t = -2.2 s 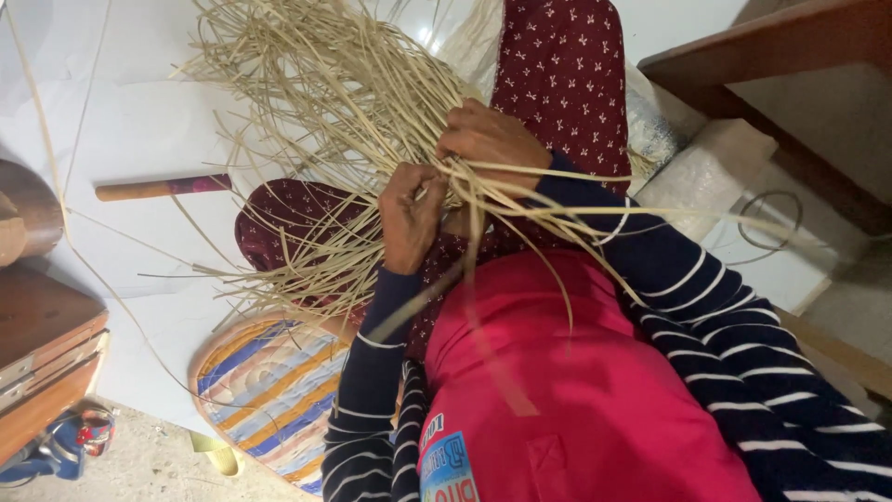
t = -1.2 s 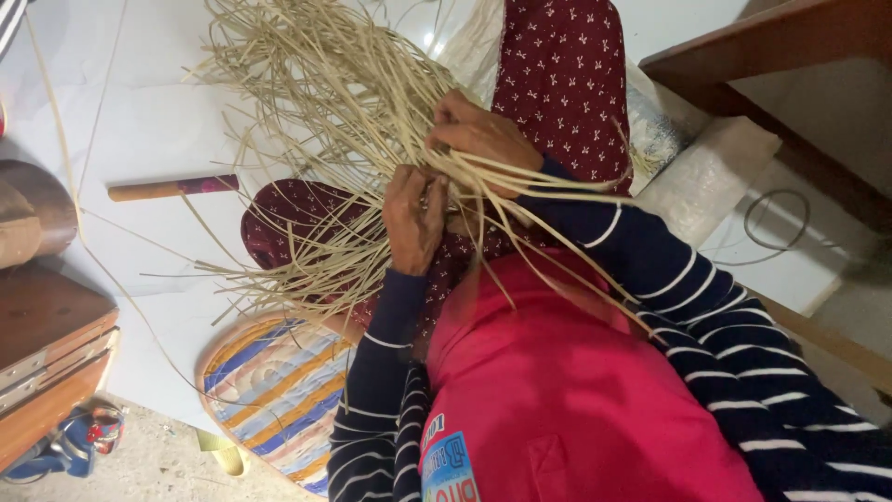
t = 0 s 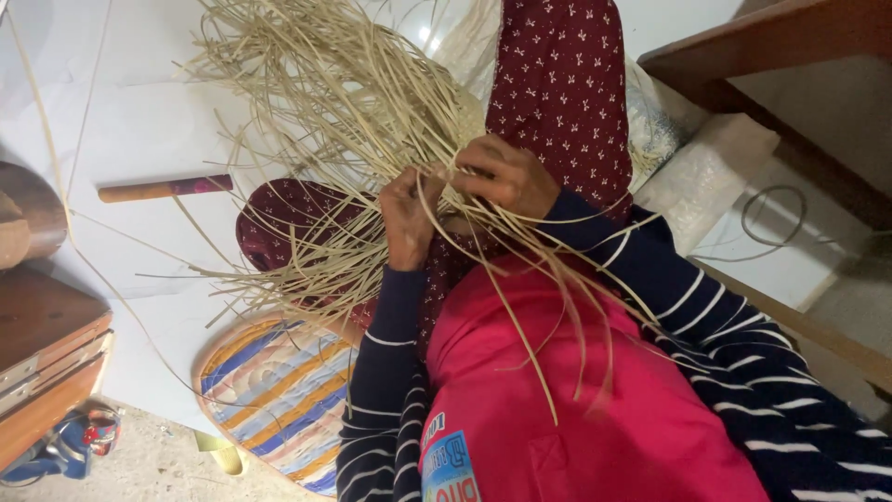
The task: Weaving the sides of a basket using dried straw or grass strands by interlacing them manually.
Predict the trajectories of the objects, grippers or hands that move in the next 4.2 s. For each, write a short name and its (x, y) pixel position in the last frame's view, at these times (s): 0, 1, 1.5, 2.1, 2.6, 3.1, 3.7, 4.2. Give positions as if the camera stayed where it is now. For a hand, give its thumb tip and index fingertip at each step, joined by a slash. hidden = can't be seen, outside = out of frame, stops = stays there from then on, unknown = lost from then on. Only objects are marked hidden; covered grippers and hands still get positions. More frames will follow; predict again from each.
left hand: (441, 168)/(444, 178) (444, 164)/(437, 171) (442, 160)/(446, 174) (441, 161)/(442, 155) (447, 154)/(451, 155) (449, 157)/(442, 191) (437, 158)/(446, 159) (448, 165)/(449, 164)
right hand: (457, 180)/(458, 174) (437, 156)/(441, 148) (457, 178)/(457, 177) (445, 143)/(442, 132) (456, 158)/(453, 158) (462, 171)/(458, 172) (455, 150)/(454, 150) (471, 176)/(468, 176)

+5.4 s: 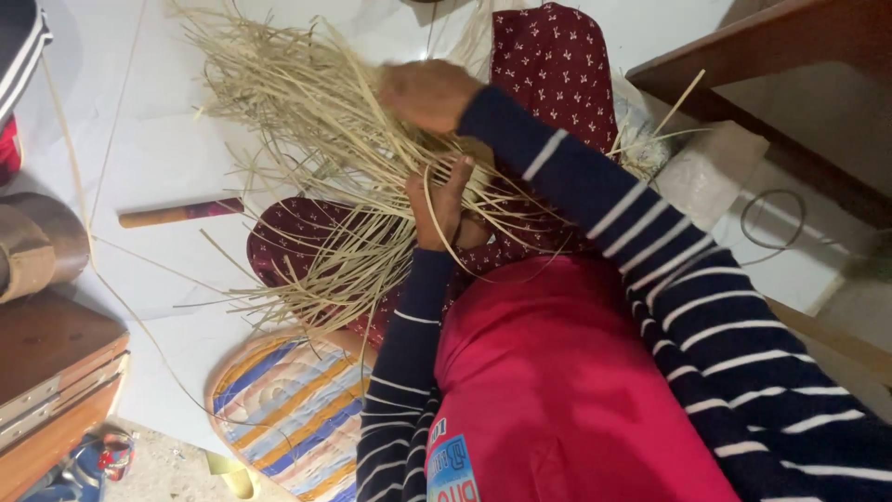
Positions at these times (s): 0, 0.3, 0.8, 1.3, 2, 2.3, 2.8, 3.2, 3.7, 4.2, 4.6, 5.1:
left hand: (468, 162)/(465, 156) (467, 159)/(456, 160) (470, 149)/(450, 144) (442, 131)/(420, 161) (267, 47)/(271, 56) (439, 130)/(436, 123) (442, 178)/(434, 179) (420, 190)/(420, 194) (439, 143)/(429, 143) (447, 141)/(439, 139) (342, 256)/(344, 255) (431, 196)/(422, 193)
right hand: (400, 105)/(421, 115) (427, 49)/(407, 27) (475, 147)/(462, 144) (438, 191)/(441, 190) (463, 181)/(478, 141) (459, 176)/(477, 141) (459, 182)/(477, 146) (462, 182)/(479, 148) (479, 128)/(463, 110) (459, 126)/(455, 128) (452, 148)/(468, 150) (451, 150)/(458, 146)

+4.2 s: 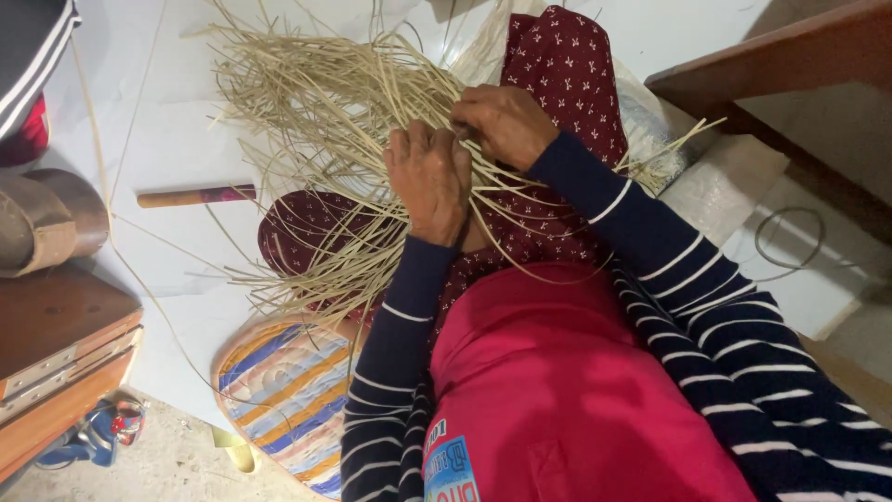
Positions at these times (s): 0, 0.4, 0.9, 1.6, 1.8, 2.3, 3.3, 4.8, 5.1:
partly woven straw basket with long loose strands: (415, 128) (416, 141) (412, 143) (420, 155) (419, 155) (421, 154) (419, 155) (417, 154) (414, 149)
left hand: (457, 139)/(449, 136) (348, 250)/(350, 249) (439, 193)/(430, 190) (452, 192)/(450, 195) (456, 195)/(453, 196) (453, 204)/(452, 202) (456, 200)/(455, 199) (456, 198)/(460, 198) (456, 203)/(450, 203)
right hand: (470, 124)/(466, 126) (461, 146)/(478, 148) (460, 147)/(468, 144) (468, 212)/(481, 176) (478, 160)/(463, 155) (465, 155)/(472, 157) (522, 187)/(521, 195) (460, 214)/(459, 204) (436, 177)/(437, 177)

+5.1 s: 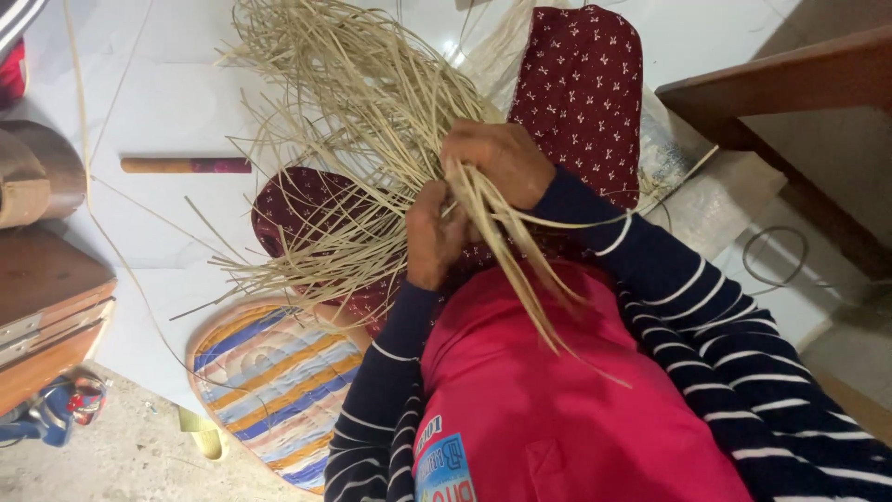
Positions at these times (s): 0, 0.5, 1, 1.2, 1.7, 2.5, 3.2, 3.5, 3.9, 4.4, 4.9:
left hand: (464, 199)/(457, 198) (456, 188)/(460, 193) (460, 197)/(460, 199) (461, 199)/(453, 198) (458, 186)/(458, 196) (464, 185)/(458, 199) (466, 181)/(459, 203) (453, 188)/(455, 189) (462, 174)/(461, 203) (451, 190)/(459, 188) (466, 176)/(462, 190)
right hand: (448, 170)/(448, 171) (468, 213)/(465, 191) (454, 182)/(459, 176) (463, 181)/(458, 178) (462, 181)/(460, 178) (456, 166)/(461, 167) (466, 179)/(462, 173) (466, 183)/(463, 183) (470, 199)/(470, 189) (466, 189)/(464, 176) (463, 177)/(467, 173)

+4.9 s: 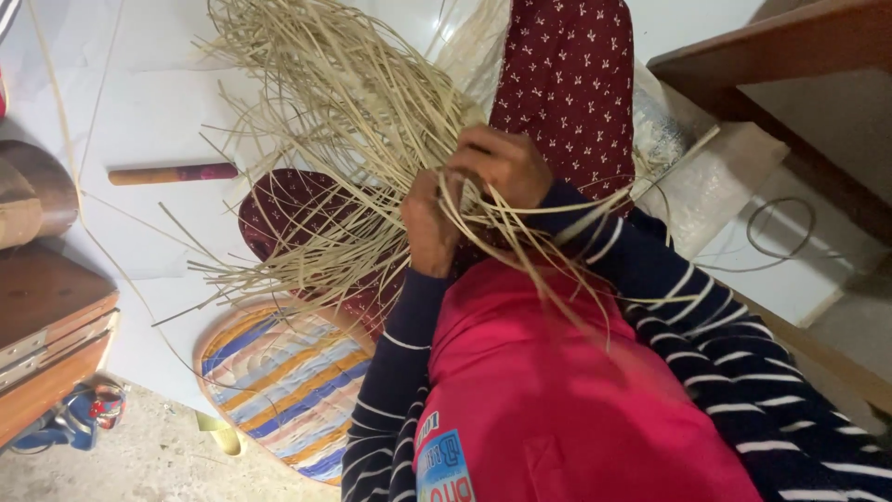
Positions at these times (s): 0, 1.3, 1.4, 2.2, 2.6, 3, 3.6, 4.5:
left hand: (456, 169)/(453, 183) (460, 166)/(460, 187) (463, 165)/(459, 176) (452, 150)/(451, 163) (470, 137)/(457, 128) (477, 139)/(470, 128) (469, 135)/(474, 135) (480, 129)/(463, 136)
right hand: (455, 169)/(458, 164) (467, 168)/(468, 164) (460, 161)/(463, 157) (521, 235)/(500, 221) (561, 165)/(552, 166) (487, 146)/(473, 132) (397, 326)/(363, 321) (484, 177)/(493, 141)

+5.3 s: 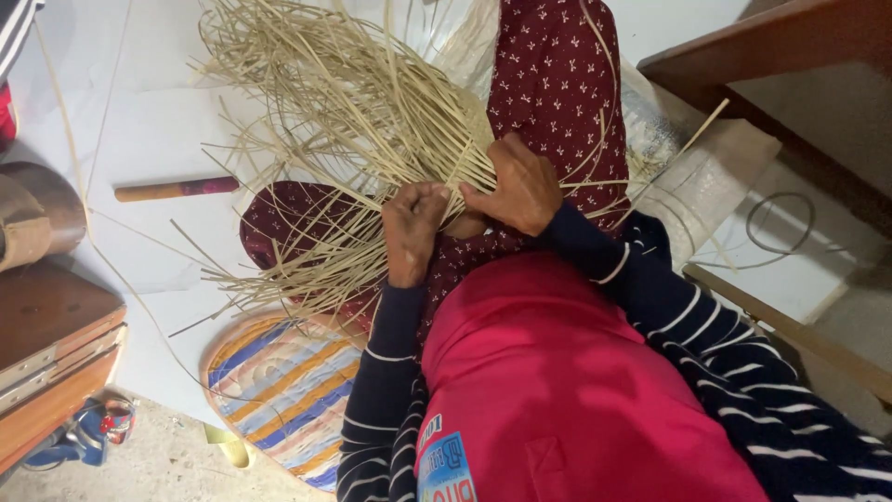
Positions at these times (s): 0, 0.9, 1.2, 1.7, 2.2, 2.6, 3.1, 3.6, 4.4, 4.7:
left hand: (449, 191)/(446, 188) (442, 187)/(443, 187) (440, 188)/(440, 190) (440, 194)/(444, 197) (442, 190)/(447, 197) (444, 194)/(444, 200) (447, 193)/(453, 197) (453, 200)/(453, 201) (440, 197)/(444, 203) (447, 196)/(453, 206)
right hand: (463, 188)/(491, 163) (508, 151)/(500, 121) (446, 199)/(448, 179) (441, 181)/(431, 173) (453, 198)/(449, 190) (438, 181)/(444, 166) (459, 204)/(455, 196) (451, 206)/(457, 195) (461, 211)/(461, 202) (453, 199)/(456, 193)

